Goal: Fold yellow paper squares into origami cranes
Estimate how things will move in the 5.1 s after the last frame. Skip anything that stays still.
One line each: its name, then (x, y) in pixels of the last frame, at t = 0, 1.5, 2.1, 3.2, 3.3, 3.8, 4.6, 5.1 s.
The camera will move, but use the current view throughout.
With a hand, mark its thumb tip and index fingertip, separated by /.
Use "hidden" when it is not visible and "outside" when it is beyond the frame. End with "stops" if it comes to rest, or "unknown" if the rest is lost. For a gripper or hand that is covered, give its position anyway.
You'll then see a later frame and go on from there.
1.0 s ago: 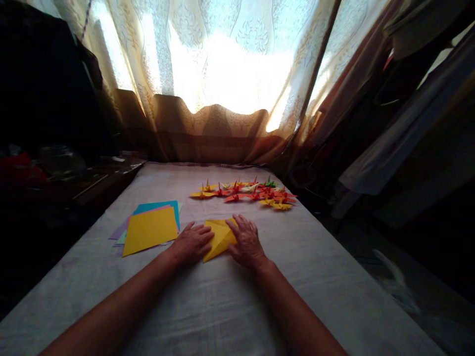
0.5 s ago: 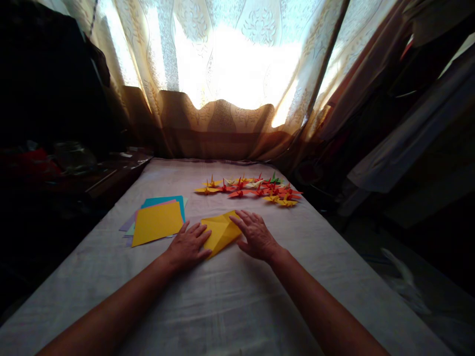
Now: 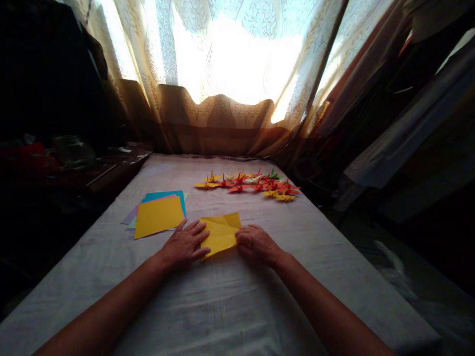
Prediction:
creased yellow origami paper: (220, 233) (218, 229) (220, 230) (226, 233) (226, 233) (223, 236) (215, 227) (213, 225)
left hand: (208, 251)/(210, 234) (225, 265)/(225, 238) (213, 237)/(213, 238) (218, 248)/(222, 237) (218, 247)/(223, 235) (219, 258)/(225, 237) (208, 236)/(213, 223) (220, 251)/(222, 234)

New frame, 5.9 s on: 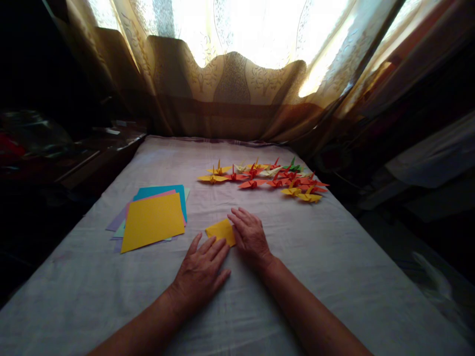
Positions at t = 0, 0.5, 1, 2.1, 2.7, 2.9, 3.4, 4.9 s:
creased yellow origami paper: (222, 233) (219, 236) (221, 235) (222, 233) (225, 242) (223, 243) (220, 246) (221, 242)
left hand: (229, 270)/(231, 249) (217, 288)/(223, 254) (214, 284)/(222, 254) (211, 246)/(212, 245) (208, 250)/(211, 234) (207, 251)/(206, 229) (203, 262)/(207, 250) (211, 277)/(220, 262)
right hand: (233, 228)/(226, 217) (224, 255)/(221, 229) (235, 264)/(229, 237) (230, 238)/(230, 228) (236, 252)/(229, 248) (230, 261)/(223, 256) (225, 265)/(218, 257) (227, 251)/(226, 256)

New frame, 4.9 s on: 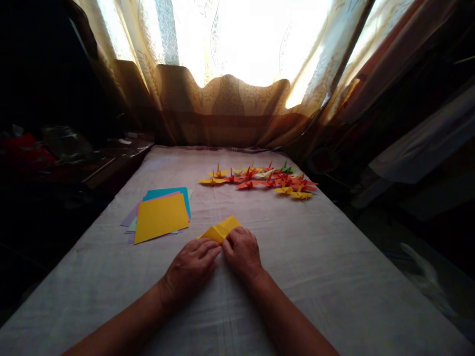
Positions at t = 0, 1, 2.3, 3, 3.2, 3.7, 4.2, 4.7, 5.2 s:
left hand: (213, 259)/(221, 248) (214, 264)/(221, 246) (198, 251)/(197, 243) (206, 252)/(210, 241) (205, 251)/(211, 238) (196, 235)/(198, 220) (207, 251)/(213, 236) (219, 237)/(222, 225) (217, 234)/(219, 219)
right hand: (226, 240)/(226, 245) (227, 242)/(225, 245) (227, 242)/(227, 245) (249, 238)/(239, 225) (244, 237)/(236, 227) (234, 238)/(231, 229) (240, 235)/(236, 235) (241, 233)/(233, 223) (234, 240)/(225, 231)

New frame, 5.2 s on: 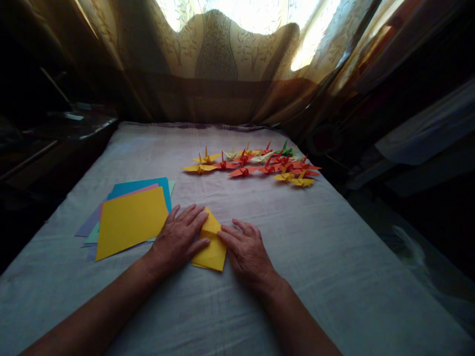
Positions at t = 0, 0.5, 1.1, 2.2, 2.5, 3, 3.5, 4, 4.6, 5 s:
creased yellow origami paper: (212, 244) (214, 244) (217, 240) (221, 230) (221, 229) (221, 230) (222, 229) (221, 228) (217, 233) (222, 225)
left hand: (207, 238)/(209, 218) (208, 231)/(219, 218) (207, 266)/(209, 259) (213, 268)/(222, 251) (215, 270)/(220, 247) (213, 268)/(220, 246) (214, 268)/(222, 246) (213, 269)/(220, 245) (185, 269)/(196, 248) (217, 268)/(221, 239)
right hand: (227, 244)/(217, 234) (225, 246)/(218, 239) (220, 265)/(220, 249) (227, 242)/(229, 248) (229, 242)/(228, 244) (230, 241)/(228, 244) (226, 242)/(229, 238) stops

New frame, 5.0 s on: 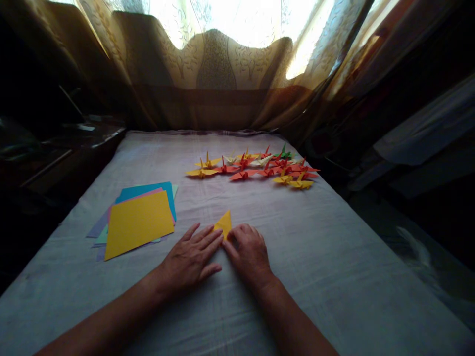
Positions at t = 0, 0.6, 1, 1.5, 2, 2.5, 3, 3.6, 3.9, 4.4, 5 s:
creased yellow origami paper: (223, 226) (220, 233) (223, 231) (229, 222) (226, 225) (230, 235) (227, 235) (220, 241) stops
left hand: (218, 268)/(222, 240) (210, 250)/(209, 227) (215, 241)/(219, 228) (228, 255)/(235, 235) (227, 255)/(235, 240) (221, 247)/(216, 226) (225, 249)/(227, 230) (211, 243)/(216, 224) (211, 239)/(215, 224) (210, 233)/(213, 227) (212, 237)/(216, 234)
right hand: (226, 241)/(229, 242) (233, 243)/(231, 239) (234, 241)/(232, 236) (235, 235)/(232, 239) (234, 237)/(231, 241) (239, 236)/(233, 240) (232, 241)/(224, 244) (230, 241)/(221, 241) (230, 242)/(222, 241) (235, 238)/(227, 239) (230, 237)/(231, 226)

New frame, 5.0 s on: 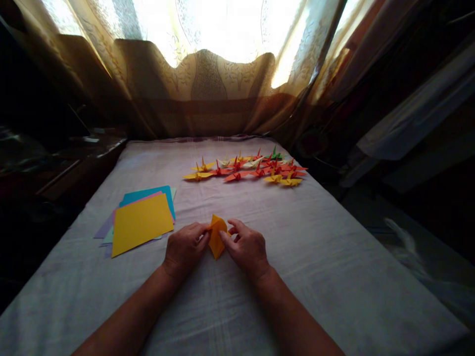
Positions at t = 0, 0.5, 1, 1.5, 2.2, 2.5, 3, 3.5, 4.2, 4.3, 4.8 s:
creased yellow origami paper: (217, 235) (220, 238) (222, 241) (224, 241) (223, 243) (222, 243) (223, 242) (219, 243) (220, 245) (221, 242) (215, 237)
left hand: (207, 233)/(211, 230) (206, 236)/(214, 227) (208, 246)/(220, 234) (217, 254)/(220, 240) (218, 255)/(224, 239) (214, 263)/(222, 243) (213, 260)/(222, 243) (208, 264)/(217, 243) (216, 239)/(225, 230) (217, 238)/(224, 231) (211, 245)/(214, 234)
right hand: (224, 232)/(225, 222) (233, 234)/(222, 224) (234, 238)/(222, 228) (232, 235)/(225, 233) (227, 233)/(220, 223) (227, 235)/(221, 224) (239, 251)/(235, 236) (225, 261)/(222, 240) (223, 261)/(221, 243) (228, 256)/(224, 242) (220, 243)/(215, 225)

